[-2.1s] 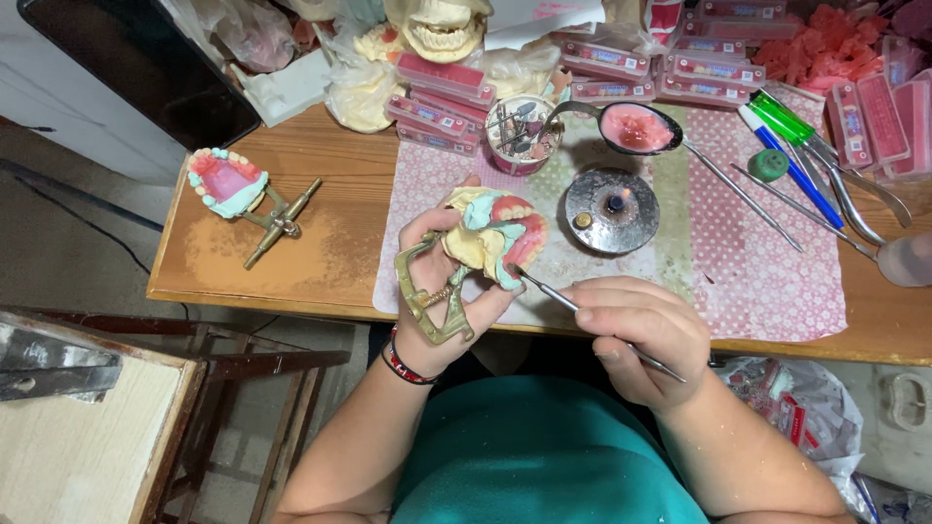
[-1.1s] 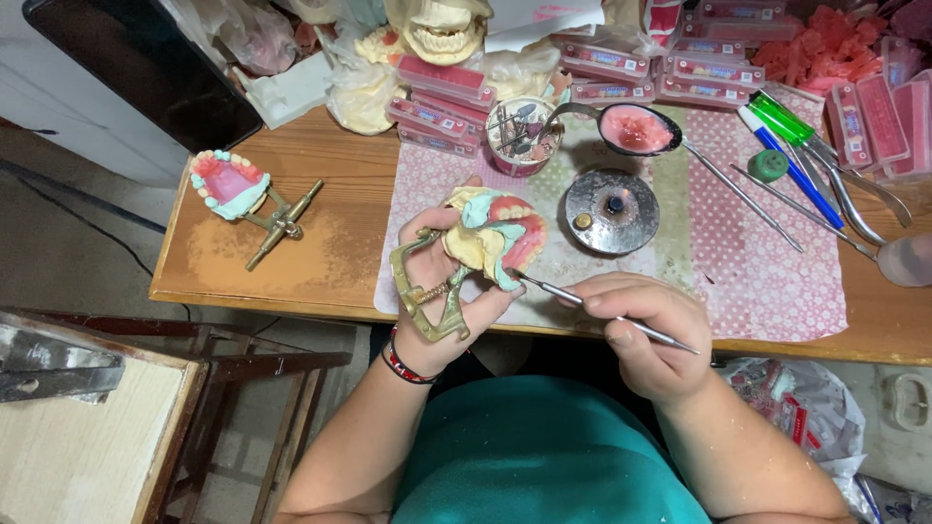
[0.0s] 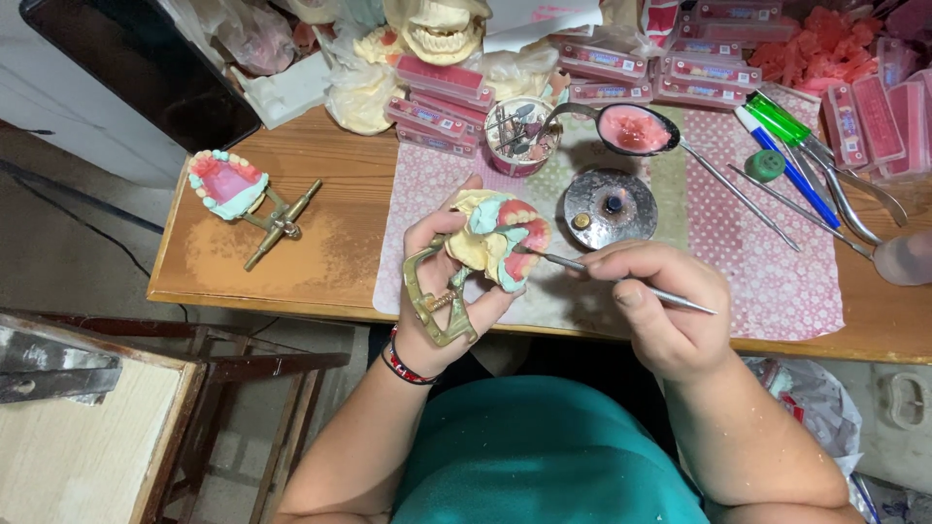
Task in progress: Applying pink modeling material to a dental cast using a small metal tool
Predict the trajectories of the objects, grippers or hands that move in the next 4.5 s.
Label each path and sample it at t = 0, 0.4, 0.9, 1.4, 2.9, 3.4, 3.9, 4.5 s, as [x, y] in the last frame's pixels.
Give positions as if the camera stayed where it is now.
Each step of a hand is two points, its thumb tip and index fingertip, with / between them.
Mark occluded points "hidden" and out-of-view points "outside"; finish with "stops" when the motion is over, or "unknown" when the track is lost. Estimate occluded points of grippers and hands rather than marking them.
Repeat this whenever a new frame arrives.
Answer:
slim metal wax carving tool: [619, 279] [620, 283] [627, 286] [637, 279] [696, 232] [695, 240] [697, 244] [699, 248]
left hand: [524, 282]/[463, 225] [525, 283]/[463, 225] [522, 286]/[461, 221] [522, 288]/[456, 219] [518, 297]/[440, 194] stops
right hand: [625, 286]/[601, 273] [630, 283]/[595, 281] [638, 293]/[615, 284] [645, 285]/[628, 275] [700, 226]/[676, 220] [700, 232]/[675, 228] [702, 233]/[677, 232] [698, 236]/[682, 234]

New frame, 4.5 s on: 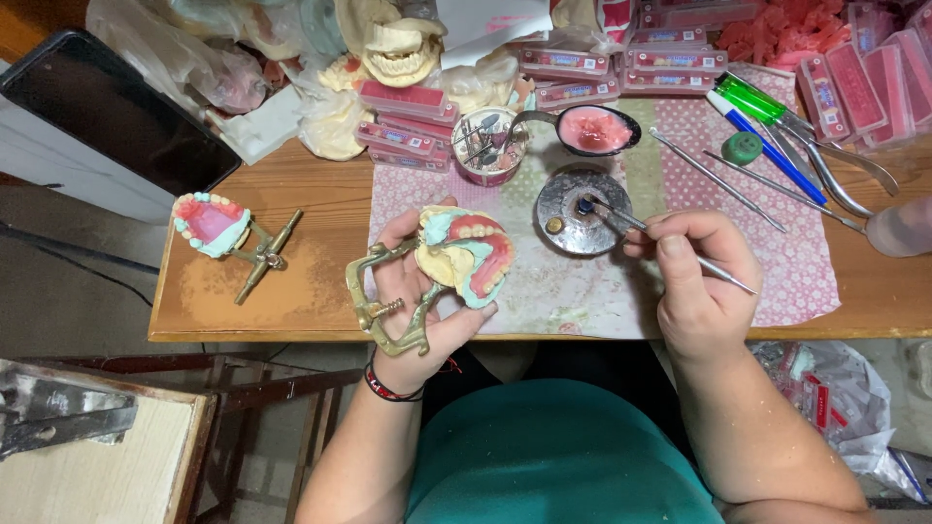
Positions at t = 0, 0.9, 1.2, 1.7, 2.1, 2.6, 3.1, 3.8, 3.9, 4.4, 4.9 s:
slim metal wax carving tool: [671, 247] [582, 326] [572, 327] [574, 335] [563, 344] [567, 345] [566, 344] [574, 332] [574, 334] [623, 278] [705, 166]
left hand: [494, 308]/[412, 218] [492, 302]/[417, 216] [492, 299]/[416, 216] [491, 300]/[412, 216] [491, 299]/[413, 218] [489, 300]/[407, 214] [490, 299]/[408, 213] [490, 302]/[410, 217] [490, 300]/[411, 214] [494, 306]/[430, 225] [494, 310]/[431, 220]
right hand: [668, 237]/[655, 235] [579, 344]/[555, 318] [570, 350]/[545, 325] [569, 368]/[546, 332] [549, 368]/[530, 338] [557, 373]/[537, 341] [552, 370]/[535, 338] [569, 358]/[547, 326] [569, 359]/[545, 328] [641, 286]/[611, 273] [726, 148]/[702, 154]

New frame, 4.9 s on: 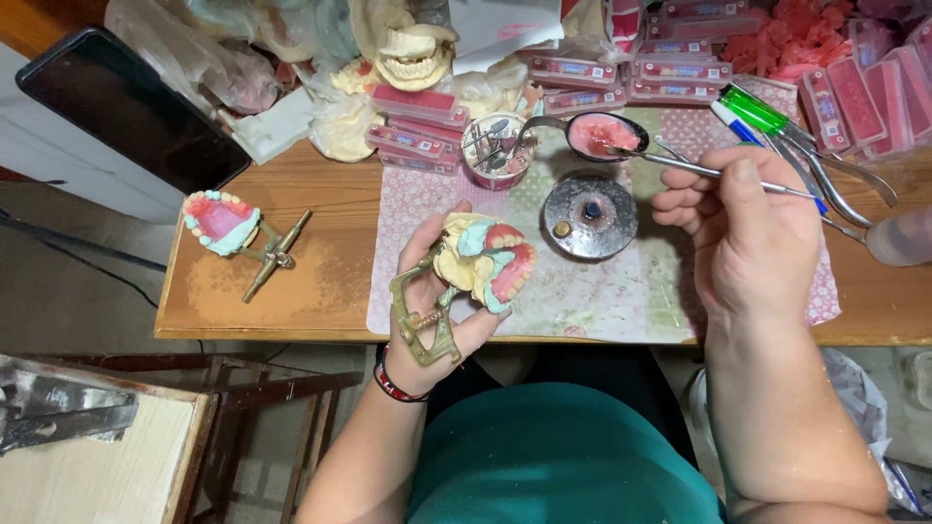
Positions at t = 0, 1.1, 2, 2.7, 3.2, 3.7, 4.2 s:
dental cast with pink wax teeth on a brass hinged articulator: [463, 281] [466, 280] [465, 279] [463, 278] [462, 277] [460, 276] [442, 272]
slim metal wax carving tool: [714, 173] [689, 215] [620, 269] [626, 276] [620, 272] [724, 186] [749, 200]
left hand: [505, 311]/[444, 220] [510, 305]/[449, 220] [506, 301]/[445, 218] [509, 306]/[436, 217] [514, 311]/[430, 211] [501, 309]/[406, 211] [492, 308]/[414, 231]
right hand: [736, 156]/[711, 162] [716, 202]/[689, 202] [647, 266]/[611, 260] [653, 273]/[618, 269] [647, 272]/[610, 267] [750, 182]/[719, 175] [743, 258]/[737, 185]

